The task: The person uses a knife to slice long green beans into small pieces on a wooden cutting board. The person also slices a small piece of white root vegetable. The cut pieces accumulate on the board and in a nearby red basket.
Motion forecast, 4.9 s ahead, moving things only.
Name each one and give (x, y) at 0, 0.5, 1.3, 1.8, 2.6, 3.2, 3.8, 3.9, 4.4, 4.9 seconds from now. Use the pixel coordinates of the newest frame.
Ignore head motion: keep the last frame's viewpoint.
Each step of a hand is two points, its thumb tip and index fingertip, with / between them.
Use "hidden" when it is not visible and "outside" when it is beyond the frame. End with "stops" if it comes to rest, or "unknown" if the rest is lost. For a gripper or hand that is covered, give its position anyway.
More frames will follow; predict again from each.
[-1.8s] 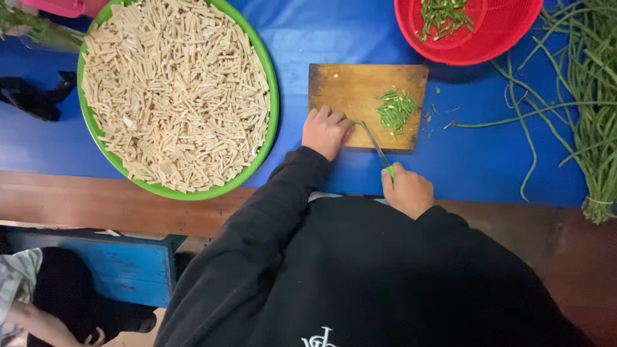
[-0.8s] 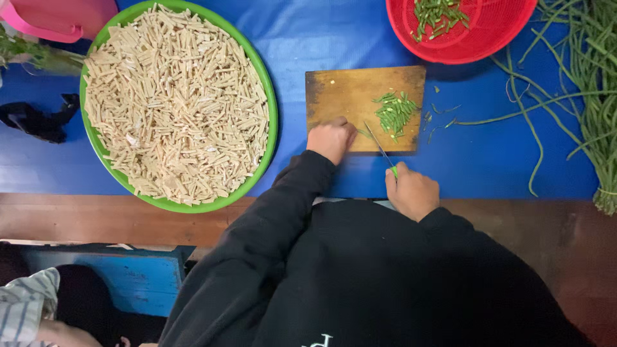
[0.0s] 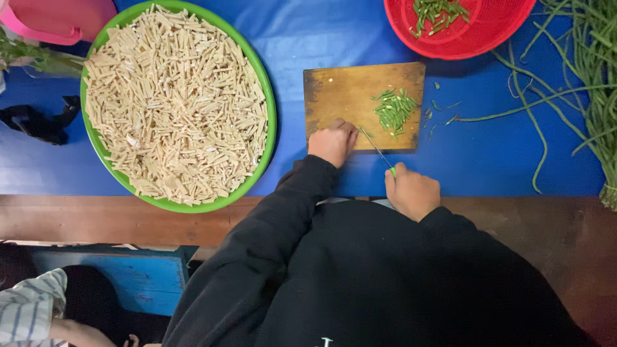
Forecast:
green-handled knife: (385, 159) (383, 156) (393, 147) (383, 160) (381, 155) (389, 158) (397, 155) (404, 153) (419, 157) (411, 154)
short length of green bean: (359, 130) (359, 129) (363, 133) (354, 135) (358, 132) (358, 131) (348, 129) (346, 129) (346, 128) (352, 135)
left hand: (357, 132)/(350, 134) (355, 132)/(351, 133) (354, 137)/(357, 135) (349, 138)/(346, 138) (345, 141)/(350, 136) (345, 138)/(351, 134) (338, 133)/(342, 126) (339, 133)/(339, 126) (338, 136)/(338, 133) (345, 143)/(343, 131)
right hand: (389, 173)/(399, 177) (386, 170)/(398, 173) (395, 161)/(407, 168) (388, 174)/(398, 175) (382, 168)/(394, 171) (392, 170)/(406, 173) (402, 167)/(414, 171) (412, 169)/(420, 170) (425, 172)/(431, 169) (415, 169)/(422, 169)

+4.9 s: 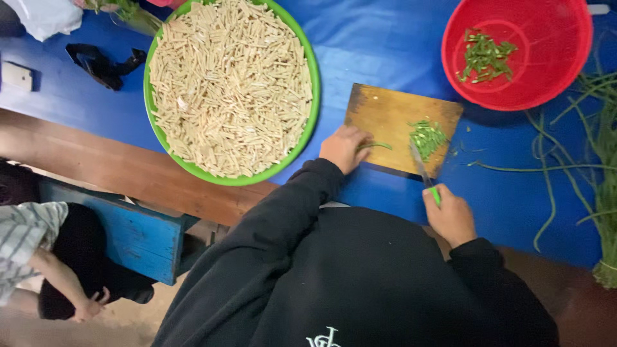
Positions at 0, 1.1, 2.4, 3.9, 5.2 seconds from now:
green-handled knife: (425, 176) (409, 171) (403, 172) (409, 171) (405, 174)
right hand: (426, 191)/(432, 194) (410, 184)/(420, 186) (408, 183)/(417, 186) (412, 185)/(423, 189) (411, 190)/(423, 193)

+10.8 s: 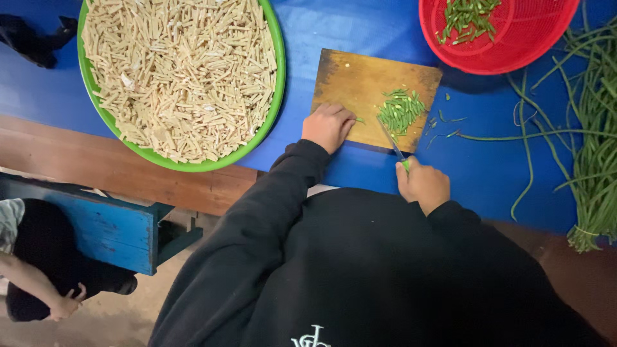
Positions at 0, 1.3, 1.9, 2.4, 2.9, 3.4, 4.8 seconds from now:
green-handled knife: (398, 152) (378, 143) (406, 147) (431, 170) (463, 200) (433, 149) (339, 149)
short length of green bean: (360, 120) (356, 119) (345, 115) (364, 118) (476, 125) hidden hidden
left hand: (352, 121)/(351, 120) (352, 120)/(349, 120) (344, 116)/(339, 115) (361, 113)/(353, 112) (474, 116)/(472, 115) (428, 163)/(428, 159) (337, 155)/(339, 157)
right hand: (399, 165)/(410, 170) (380, 156)/(394, 159) (405, 161)/(414, 169) (426, 182)/(426, 184) (451, 205)/(441, 213) (419, 185)/(431, 165) (433, 119)/(435, 112)

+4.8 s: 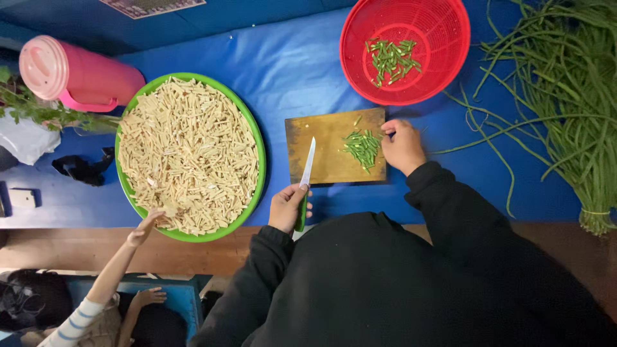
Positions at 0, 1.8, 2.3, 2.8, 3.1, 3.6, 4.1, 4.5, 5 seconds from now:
green-handled knife: (306, 181) (266, 188) (251, 210) (325, 163) (402, 151) (405, 153) (402, 159) (386, 171) (374, 174)
whole long green bean: (510, 127) (594, 113) (304, 149) (288, 150) stops
white root vegetable slice: (170, 210) (170, 210) (170, 210) (170, 210) (170, 210) (177, 196) (208, 186) (332, 162) (336, 160)
left hand: (304, 187)/(309, 189) (267, 195)/(278, 191) (253, 215)/(262, 213) (314, 181)/(320, 171) (267, 183)/(262, 172) (190, 198)/(173, 191) (218, 184)/(212, 182) (314, 170)/(304, 154) (344, 168)/(331, 155)
right hand: (386, 135)/(386, 129) outside/(597, 167) (315, 124)/(314, 126) (319, 191)/(309, 185) (397, 179)/(392, 178) (398, 179)/(395, 179) (394, 184)/(392, 184) (387, 185)/(390, 190) (375, 184)/(384, 185)

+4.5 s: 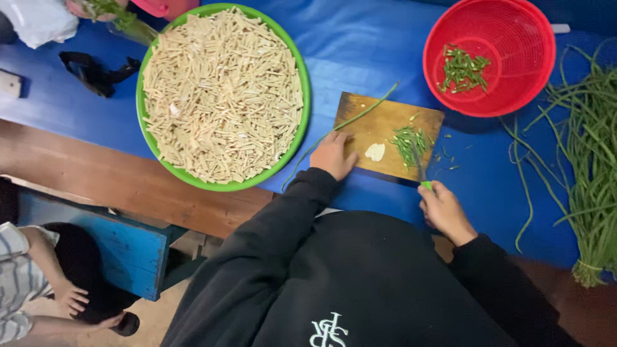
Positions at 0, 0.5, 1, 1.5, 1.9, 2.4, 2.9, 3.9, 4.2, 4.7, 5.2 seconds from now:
green-handled knife: (422, 174) (407, 175) (392, 175) (391, 176) (390, 176) (392, 179) (390, 179) (386, 175) stops
left hand: (355, 154)/(350, 136) (381, 161)/(371, 146) (373, 164)/(370, 160) (371, 163)/(369, 159) (370, 162)/(369, 159) (371, 163)/(368, 160) (370, 161)/(367, 159) (368, 162)/(366, 159) stops
right hand: (421, 187)/(420, 193) (406, 184)/(412, 188) (394, 185)/(404, 189) (391, 186)/(401, 190) (389, 186)/(400, 190) (394, 191)/(403, 194) (391, 190)/(401, 193) (387, 186)/(396, 189) stops

